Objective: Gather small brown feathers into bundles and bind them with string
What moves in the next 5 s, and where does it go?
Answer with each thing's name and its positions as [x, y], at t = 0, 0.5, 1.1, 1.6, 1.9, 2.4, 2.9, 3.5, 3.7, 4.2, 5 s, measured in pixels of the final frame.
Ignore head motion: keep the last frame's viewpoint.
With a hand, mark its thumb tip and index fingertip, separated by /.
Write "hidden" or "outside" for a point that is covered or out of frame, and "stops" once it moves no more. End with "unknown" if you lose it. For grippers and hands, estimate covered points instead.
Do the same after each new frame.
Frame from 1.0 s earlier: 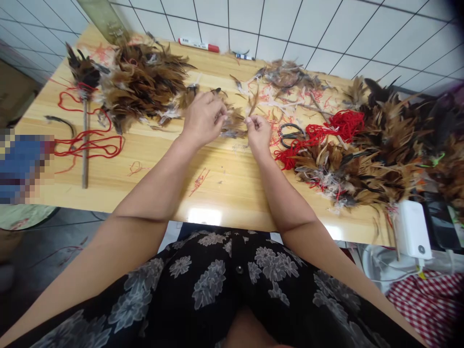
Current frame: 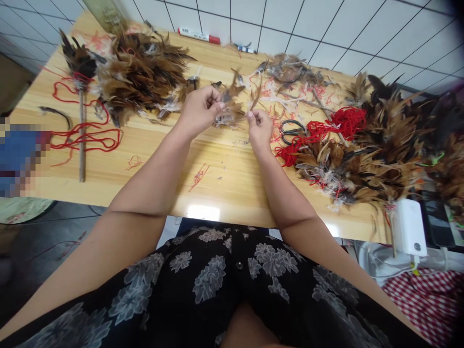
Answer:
small brown feather bundle: [255, 100] [238, 102] [235, 103] [227, 99] [230, 102] [252, 94] [248, 94] [246, 96] [245, 95] [241, 98] [235, 103]
left hand: [224, 106]/[216, 107] [235, 120]/[228, 115] [238, 123]/[230, 119] [240, 107]/[222, 113] [245, 112]/[227, 114] [232, 112]/[222, 109] [227, 111]/[217, 112] [228, 113]/[217, 115] [222, 106]/[215, 106] [238, 111]/[227, 113] [243, 120]/[230, 118]
right hand: [245, 108]/[241, 116] [230, 111]/[234, 121] [233, 121]/[233, 126] [225, 111]/[229, 121] [226, 110]/[232, 124] [235, 102]/[237, 115] [241, 99]/[241, 116] [238, 102]/[240, 120] [238, 102]/[240, 120] [232, 105]/[237, 121] [221, 116]/[233, 127]

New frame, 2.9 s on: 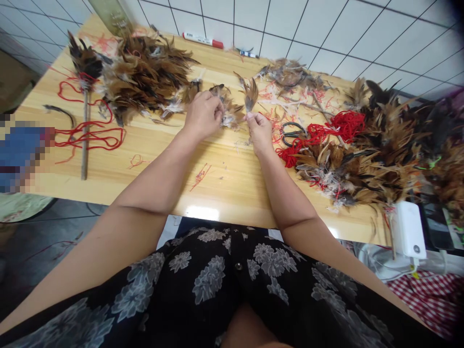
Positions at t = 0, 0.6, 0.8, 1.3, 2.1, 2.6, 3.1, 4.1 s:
small brown feather bundle: [250, 97] [247, 98] [247, 98] [242, 100] [237, 105] [224, 99] [222, 98] [253, 98]
left hand: [228, 113]/[220, 114] [230, 115]/[219, 117] [224, 108]/[217, 108] [240, 113]/[229, 114] [244, 122]/[232, 120] [241, 104]/[229, 111] [238, 103]/[226, 112] [230, 110]/[219, 110]
right hand: [243, 101]/[242, 118] [240, 105]/[241, 122] [240, 104]/[242, 122] [234, 106]/[239, 123] [223, 117]/[235, 129] [224, 114]/[234, 125] [234, 115]/[234, 123] [235, 108]/[240, 121]

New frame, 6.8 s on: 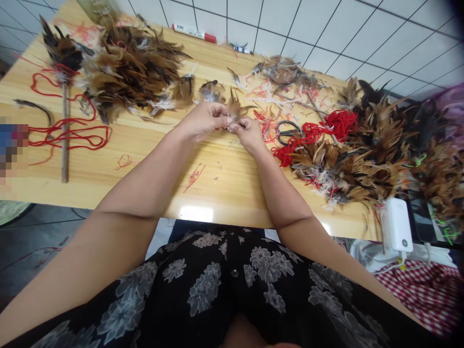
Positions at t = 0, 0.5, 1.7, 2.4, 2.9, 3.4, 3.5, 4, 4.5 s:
small brown feather bundle: [235, 108] [228, 104] [225, 101] [224, 105] [216, 98] [217, 97] [225, 103] [245, 97] hidden
right hand: [221, 123]/[233, 130] [219, 122]/[227, 128] [219, 118]/[226, 127] [218, 116]/[229, 130] [223, 115]/[228, 124] [222, 113]/[226, 122] [220, 118]/[226, 126] [232, 107]/[232, 123] unknown

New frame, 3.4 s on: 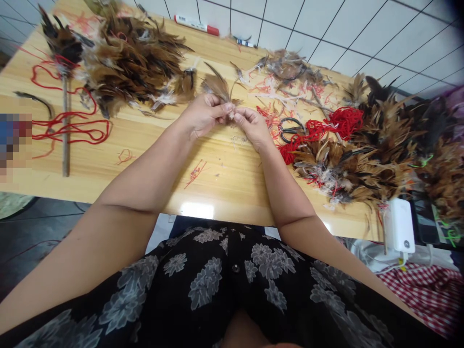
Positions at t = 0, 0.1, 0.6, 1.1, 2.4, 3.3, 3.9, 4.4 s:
small brown feather bundle: [219, 92] [227, 99] [248, 92] hidden [244, 93] [252, 93] stops
left hand: [242, 107]/[230, 112] [242, 115]/[231, 116] [226, 86]/[212, 86] [228, 111]/[216, 113] [228, 100]/[219, 99] [221, 102]/[220, 100] [222, 118]/[218, 117] [220, 122]/[218, 118]
right hand: [224, 108]/[228, 118] [222, 114]/[228, 122] [234, 102]/[234, 120] unknown

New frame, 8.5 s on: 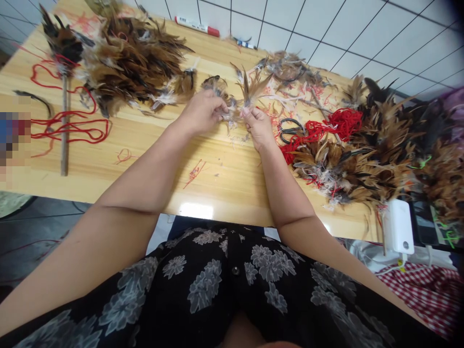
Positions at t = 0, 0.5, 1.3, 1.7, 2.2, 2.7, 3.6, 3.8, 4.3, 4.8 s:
left hand: [220, 118]/[224, 113] [222, 113]/[220, 114] [229, 108]/[221, 107] [227, 102]/[220, 103] [235, 108]/[224, 107] [235, 107]/[225, 106] [228, 117]/[221, 115] [231, 107]/[219, 107] unknown
right hand: [234, 99]/[239, 117] [235, 99]/[238, 119] [227, 105]/[235, 122] [231, 106]/[237, 121] [228, 108]/[235, 122] [226, 106]/[235, 120] [238, 98]/[239, 115] [240, 98]/[239, 115] [236, 102]/[237, 117] [237, 102]/[237, 117]

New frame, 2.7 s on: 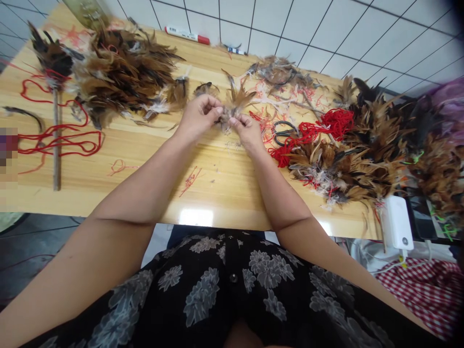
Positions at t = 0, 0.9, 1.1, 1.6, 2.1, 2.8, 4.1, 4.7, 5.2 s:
small brown feather bundle: [239, 100] [248, 98] [248, 98] [245, 98] [246, 99] [235, 103] [223, 107] [211, 100] [214, 101]
left hand: [228, 112]/[218, 112] [222, 122]/[215, 121] [224, 112]/[212, 113] unknown
right hand: [219, 111]/[229, 125] [231, 103]/[233, 120] [232, 103]/[233, 120] [229, 107]/[231, 121] [230, 107]/[231, 121] [217, 112]/[230, 127] [213, 122]/[224, 131] [213, 115]/[223, 126] [212, 116]/[224, 127]

